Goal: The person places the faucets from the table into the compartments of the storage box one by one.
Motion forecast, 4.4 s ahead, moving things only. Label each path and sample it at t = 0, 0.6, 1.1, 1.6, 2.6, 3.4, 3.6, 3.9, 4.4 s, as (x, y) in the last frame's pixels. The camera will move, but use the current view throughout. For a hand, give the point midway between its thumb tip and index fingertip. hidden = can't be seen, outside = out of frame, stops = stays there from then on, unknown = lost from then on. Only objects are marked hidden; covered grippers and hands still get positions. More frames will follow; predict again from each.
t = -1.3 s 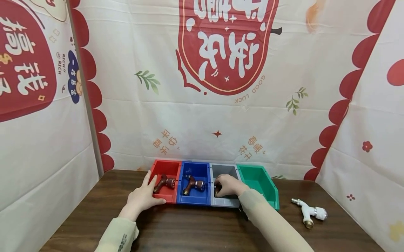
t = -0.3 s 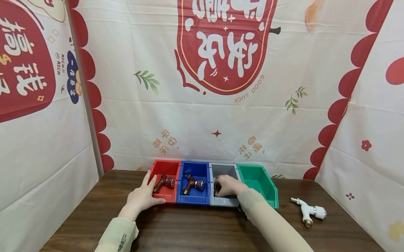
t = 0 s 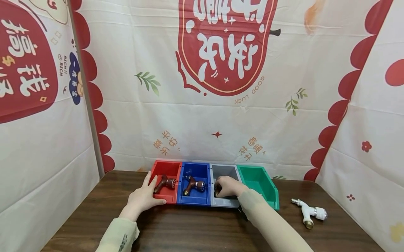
right hand: (223, 193) (224, 194) (224, 194) (223, 185) (275, 189) (304, 210) (306, 214) (308, 218) (309, 219)

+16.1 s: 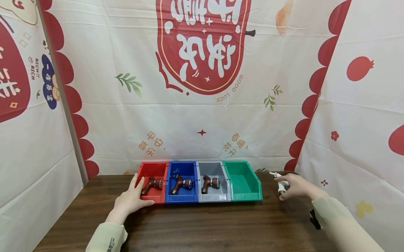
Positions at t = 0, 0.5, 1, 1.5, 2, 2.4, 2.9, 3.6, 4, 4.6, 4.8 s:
white faucet: (283, 183) (281, 181) (280, 181) (281, 181) (279, 179) (278, 178) (279, 178) (277, 176) stops
right hand: (284, 190) (282, 188) (281, 187) (282, 187) (280, 186) (279, 185) (280, 184) (278, 183) stops

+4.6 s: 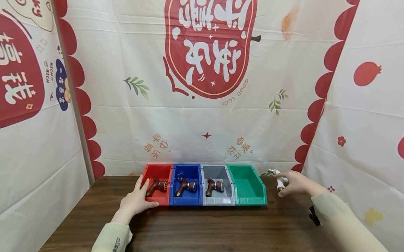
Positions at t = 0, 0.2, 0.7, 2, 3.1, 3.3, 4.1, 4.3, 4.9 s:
white faucet: (282, 180) (282, 180) (281, 179) (276, 177) (270, 176) (268, 177) (265, 173) (265, 172) (262, 171)
right hand: (282, 187) (282, 187) (282, 186) (276, 184) (271, 183) (269, 183) (266, 178) (265, 177) (262, 177)

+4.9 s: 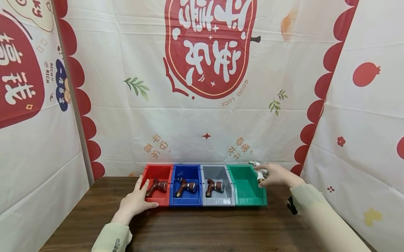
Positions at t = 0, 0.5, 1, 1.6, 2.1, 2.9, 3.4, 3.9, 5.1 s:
white faucet: (262, 172) (259, 172) (255, 173) (252, 175) (250, 176) (246, 177) (245, 178) (243, 179) (242, 181)
right hand: (262, 178) (259, 178) (256, 179) (253, 181) (251, 182) (247, 183) (246, 184) (244, 185) (243, 186)

